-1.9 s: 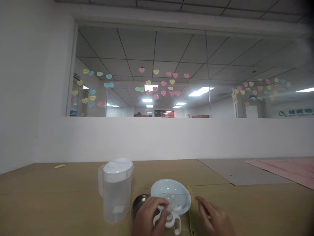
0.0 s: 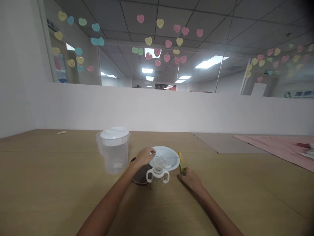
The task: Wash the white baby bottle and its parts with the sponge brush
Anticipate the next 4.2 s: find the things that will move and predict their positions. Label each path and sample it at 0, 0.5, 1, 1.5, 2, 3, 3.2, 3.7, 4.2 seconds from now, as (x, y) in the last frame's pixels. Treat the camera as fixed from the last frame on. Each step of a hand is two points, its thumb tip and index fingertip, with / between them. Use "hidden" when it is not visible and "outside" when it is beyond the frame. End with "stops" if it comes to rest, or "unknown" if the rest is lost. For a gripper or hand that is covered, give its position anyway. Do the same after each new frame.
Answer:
yellow sponge brush with green handle: (181, 164) (181, 154) (182, 145) (181, 145) (169, 146) (162, 154) (165, 153) (167, 153) (168, 151)
weighted straw with round disc: hidden hidden hidden (161, 157) (156, 146) (148, 141) (147, 142) (149, 143) (154, 143)
left hand: (155, 154)/(156, 154) (159, 161)/(160, 162) (159, 162)/(160, 163) (161, 154)/(160, 156) (152, 141)/(154, 142) (150, 137)/(149, 137) (150, 137)/(150, 136) (152, 140)/(153, 138) (155, 140)/(154, 137)

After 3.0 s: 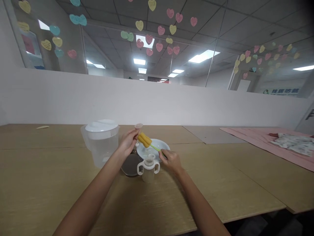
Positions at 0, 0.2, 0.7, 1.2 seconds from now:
yellow sponge brush with green handle: (153, 147) (155, 145) (157, 145) (158, 143)

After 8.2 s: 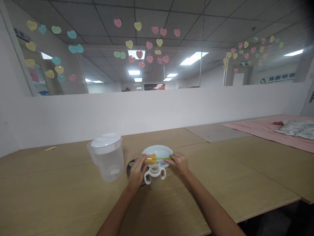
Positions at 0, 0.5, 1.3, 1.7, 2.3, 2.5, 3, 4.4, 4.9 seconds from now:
yellow sponge brush with green handle: (159, 159) (161, 155) (163, 151) (164, 150) (162, 157) (163, 157) (163, 157) (156, 156) (157, 152)
clear bottle cap: (146, 160) (136, 161) stops
clear silicone nipple: hidden hidden hidden hidden hidden hidden (149, 158) (136, 160) (138, 163)
left hand: (146, 164)/(147, 156) (137, 162)/(133, 156) (140, 168)/(143, 165) (141, 168)/(144, 167) (141, 167)/(143, 167) (141, 167)/(143, 166) (149, 156)/(147, 157) (133, 161)/(135, 162) (135, 162)/(138, 164)
right hand: (165, 159)/(171, 160) (168, 155)/(174, 158) (170, 154)/(173, 155) (171, 153)/(170, 152) (169, 152)/(169, 152) (171, 150)/(171, 151) stops

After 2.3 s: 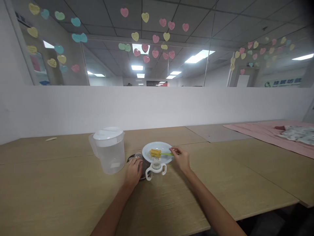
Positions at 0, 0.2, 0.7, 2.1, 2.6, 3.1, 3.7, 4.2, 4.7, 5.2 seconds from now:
yellow sponge brush with green handle: (163, 154) (163, 153) (164, 154) (157, 152) (158, 148) (157, 154) (167, 153) (173, 149) (165, 152) (166, 150)
clear silicone nipple: hidden hidden (149, 154) (137, 155) (139, 158) (137, 156) (138, 163) (139, 164) hidden hidden
white screw collar: (157, 159) (157, 159) (157, 159) (157, 159) (157, 159) (157, 159) (157, 159) (157, 159) (149, 158) (149, 158)
left hand: (142, 163)/(144, 162) (141, 162)/(143, 162) (149, 152)/(148, 153) (134, 156)/(136, 157) (136, 156)/(138, 159) (134, 155)/(136, 157) (137, 162)/(140, 165) (137, 161)/(138, 158) (145, 162)/(147, 155) (147, 165)/(151, 159)
right hand: (171, 149)/(170, 150) (172, 147)/(172, 149) (172, 147)/(172, 149) (172, 148)/(171, 147) (173, 148)/(172, 146) (172, 149)/(172, 147) (179, 144)/(180, 146) (185, 143)/(184, 145) (178, 144)/(178, 146) (180, 144)/(180, 145)

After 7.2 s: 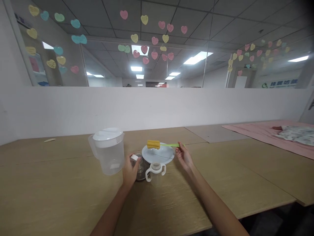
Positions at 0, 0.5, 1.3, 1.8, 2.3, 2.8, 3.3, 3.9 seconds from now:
yellow sponge brush with green handle: (163, 145) (163, 146) (165, 146) (164, 147) (169, 154) (165, 152) (155, 156) (184, 145)
baby bottle with white handles: (156, 173) (156, 173) (156, 173) (159, 174) (144, 163) (140, 161) (142, 162) (143, 162)
white screw collar: (135, 158) (140, 167) stops
left hand: (139, 158)/(135, 155) (142, 168)/(142, 167) (146, 164)/(148, 160) (162, 178)/(155, 160) (150, 165)/(143, 155) (144, 164)/(146, 154) (144, 164)/(153, 158) (147, 164)/(146, 154)
right hand: (179, 144)/(180, 143) (179, 144)/(179, 144) (180, 144)/(180, 145) (179, 145)/(179, 145) (176, 144)/(176, 146) (177, 144)/(177, 146) (168, 148)/(168, 149) (197, 150)/(199, 153)

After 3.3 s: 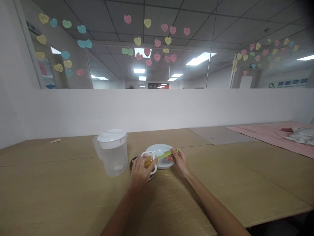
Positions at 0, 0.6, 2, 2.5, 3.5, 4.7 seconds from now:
yellow sponge brush with green handle: (159, 158) (188, 147) hidden hidden hidden (181, 160)
baby bottle with white handles: (145, 164) (147, 164) (164, 175) stops
weighted straw with round disc: (135, 166) (135, 166) (135, 166) (135, 166) (148, 154) (151, 163)
left hand: (147, 166)/(156, 159) (150, 165)/(149, 155) (155, 170)/(148, 156) (141, 166)/(139, 170) (155, 158)/(153, 149) (153, 161)/(155, 159)
right hand: (172, 150)/(172, 151) (201, 152)/(204, 155) (170, 158)/(169, 153) (172, 153)/(174, 153) (172, 154)/(173, 154) (190, 146)/(185, 149)

